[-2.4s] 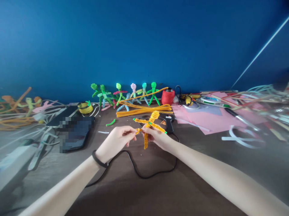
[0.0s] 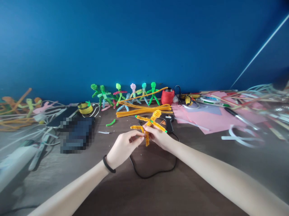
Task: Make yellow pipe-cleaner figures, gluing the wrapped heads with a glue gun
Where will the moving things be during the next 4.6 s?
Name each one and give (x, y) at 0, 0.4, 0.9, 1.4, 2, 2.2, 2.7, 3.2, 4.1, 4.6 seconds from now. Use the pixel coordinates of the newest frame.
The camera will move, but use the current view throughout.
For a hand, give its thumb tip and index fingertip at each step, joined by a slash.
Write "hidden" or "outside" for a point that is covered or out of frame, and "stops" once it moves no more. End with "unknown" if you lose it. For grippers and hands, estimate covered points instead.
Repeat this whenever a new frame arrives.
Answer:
left hand: (143, 139)/(146, 138) (143, 139)/(141, 138) (138, 133)/(136, 131) (139, 134)/(135, 127) (138, 132)/(133, 128) (138, 132)/(132, 127) (135, 134)/(138, 131) (142, 134)/(140, 135) (138, 137)/(139, 135) (138, 137)/(139, 135)
right hand: (143, 127)/(145, 129) (144, 128)/(145, 129) (141, 134)/(143, 136) (139, 134)/(143, 138) (140, 132)/(142, 134) stops

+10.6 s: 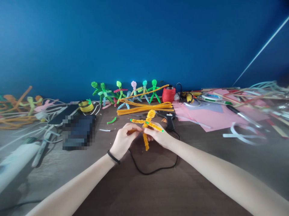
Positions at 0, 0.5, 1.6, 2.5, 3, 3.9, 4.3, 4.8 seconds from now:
left hand: (140, 132)/(141, 132) (139, 128)/(138, 125) (140, 133)/(141, 128) (138, 132)/(142, 134) (139, 133)/(140, 136) (141, 131)/(141, 132) (142, 132)/(142, 134) (140, 134)/(140, 137)

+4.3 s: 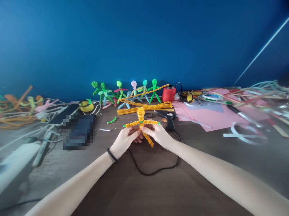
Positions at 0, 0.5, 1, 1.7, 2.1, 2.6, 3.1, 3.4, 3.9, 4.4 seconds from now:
yellow pipe-cleaner figure with green tips: (141, 124) (142, 127) (143, 128) (144, 129) (143, 128) (141, 126) (138, 124) (136, 123) (134, 125) (134, 124)
left hand: (142, 132)/(142, 134) (140, 134)/(141, 137) (144, 134)/(147, 134) (147, 136)/(146, 138) (148, 135)/(146, 136) (139, 132)/(142, 131) (135, 128)/(142, 128) (135, 127)/(142, 127) (138, 130)/(142, 127) (132, 122)/(141, 125)
right hand: (141, 128)/(141, 129) (142, 128)/(144, 131) (142, 128)/(143, 129) (143, 127)/(146, 129) (143, 127)/(146, 128) (147, 123)/(145, 122) (147, 123)/(144, 122) (151, 115)/(147, 125) (148, 122)/(146, 121) (146, 125)/(146, 123)

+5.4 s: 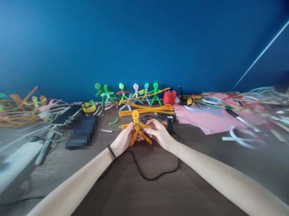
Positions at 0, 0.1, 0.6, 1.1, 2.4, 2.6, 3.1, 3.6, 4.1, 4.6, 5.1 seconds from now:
yellow pipe-cleaner figure with green tips: (137, 127) (137, 127) (138, 126) (138, 125) (137, 127) (136, 126) (141, 107) (137, 88) (139, 86) (142, 87) (146, 86)
left hand: (134, 123)/(143, 125) (132, 121)/(143, 124) (132, 123)/(137, 120) (133, 125)/(139, 124) (139, 131)/(139, 125) (139, 134)/(139, 125) (137, 130)/(137, 124) (134, 127)/(137, 124) stops
right hand: (145, 129)/(148, 126) (146, 127)/(149, 126) (146, 128)/(149, 128) (145, 129)/(148, 125) (141, 134)/(140, 129) (142, 133)/(140, 129) (147, 118)/(148, 117) (147, 96)/(146, 94) (147, 91)/(148, 89) (150, 92)/(150, 91) (153, 92)/(155, 90)

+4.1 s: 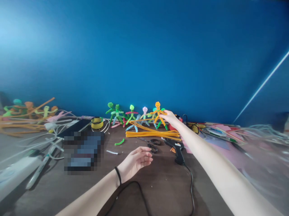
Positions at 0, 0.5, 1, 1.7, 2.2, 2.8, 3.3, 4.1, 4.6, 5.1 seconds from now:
yellow pipe-cleaner figure with green tips: (158, 113) (162, 115) (165, 115) (156, 119) (156, 120) stops
small bunch of yellow pipe cleaners: hidden hidden hidden hidden hidden hidden hidden (152, 128) (152, 119) (149, 155)
left hand: (147, 152)/(150, 150) (147, 152)/(150, 151) (146, 152)/(150, 151) (146, 151)/(149, 151) (145, 151)/(149, 151) (146, 152)/(149, 151) (146, 152)/(149, 151) (147, 151)/(149, 150) (146, 151)/(149, 150) (144, 148)/(148, 143)
right hand: (159, 115)/(159, 114) (162, 117)/(162, 115) (165, 117)/(166, 115) (158, 121)/(158, 118) (161, 119)/(160, 119) (161, 120)/(160, 120) (152, 129)/(152, 126) (156, 128)/(153, 128) (156, 121)/(153, 120) (151, 157)/(147, 154)

